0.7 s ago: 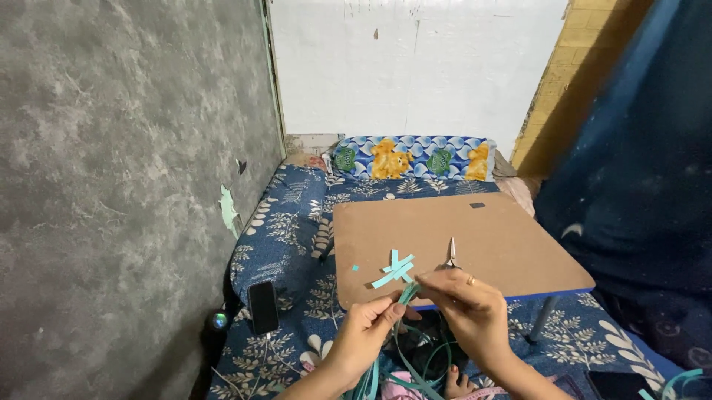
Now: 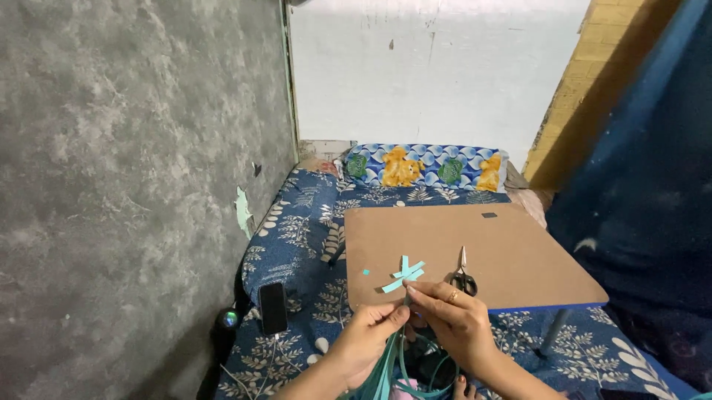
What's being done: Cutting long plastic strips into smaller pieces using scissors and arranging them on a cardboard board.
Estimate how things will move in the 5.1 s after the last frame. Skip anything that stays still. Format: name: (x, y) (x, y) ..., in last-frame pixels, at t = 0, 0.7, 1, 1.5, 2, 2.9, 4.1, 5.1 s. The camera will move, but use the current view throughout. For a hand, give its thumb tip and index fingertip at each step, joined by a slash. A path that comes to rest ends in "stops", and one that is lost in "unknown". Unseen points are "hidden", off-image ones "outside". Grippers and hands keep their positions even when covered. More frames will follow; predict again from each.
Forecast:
bundle of long teal plastic strips: (394, 338) (394, 350) (391, 343) (376, 317) (348, 308) (319, 326) (342, 390) (368, 336)
left hand: (408, 308)/(425, 311) (411, 319)/(424, 325) (401, 306)/(417, 297) (350, 270)/(371, 282) (287, 262)/(316, 264) (195, 307)/(203, 301) (320, 364)/(287, 312) (391, 332)/(400, 321)
right hand: (417, 308)/(409, 291) (419, 316)/(412, 313) (414, 309)/(409, 283) (378, 332)/(374, 295) (361, 333)/(360, 309) (414, 356)/(391, 332) (358, 380)/(360, 372) (396, 316)/(393, 309)

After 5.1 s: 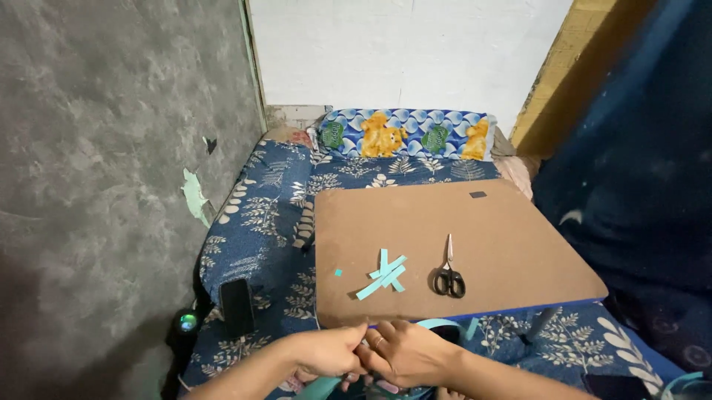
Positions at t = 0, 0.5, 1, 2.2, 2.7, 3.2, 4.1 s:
bundle of long teal plastic strips: (332, 380) (349, 350) (381, 323) (371, 356) (374, 380) (373, 375) (361, 398)
black-handled scissors: (448, 269) (448, 269) (462, 269) (447, 388) (419, 386) (428, 377) hidden
left hand: (362, 367)/(373, 349) (365, 345)/(362, 353) (376, 333)/(370, 351) (374, 365)/(366, 381) (383, 386)/(353, 397) (383, 382)/(369, 390) (389, 396)/outside
right hand: (366, 359)/(363, 346) (378, 361)/(357, 326) (475, 289)/(475, 290) outside outside outside outside

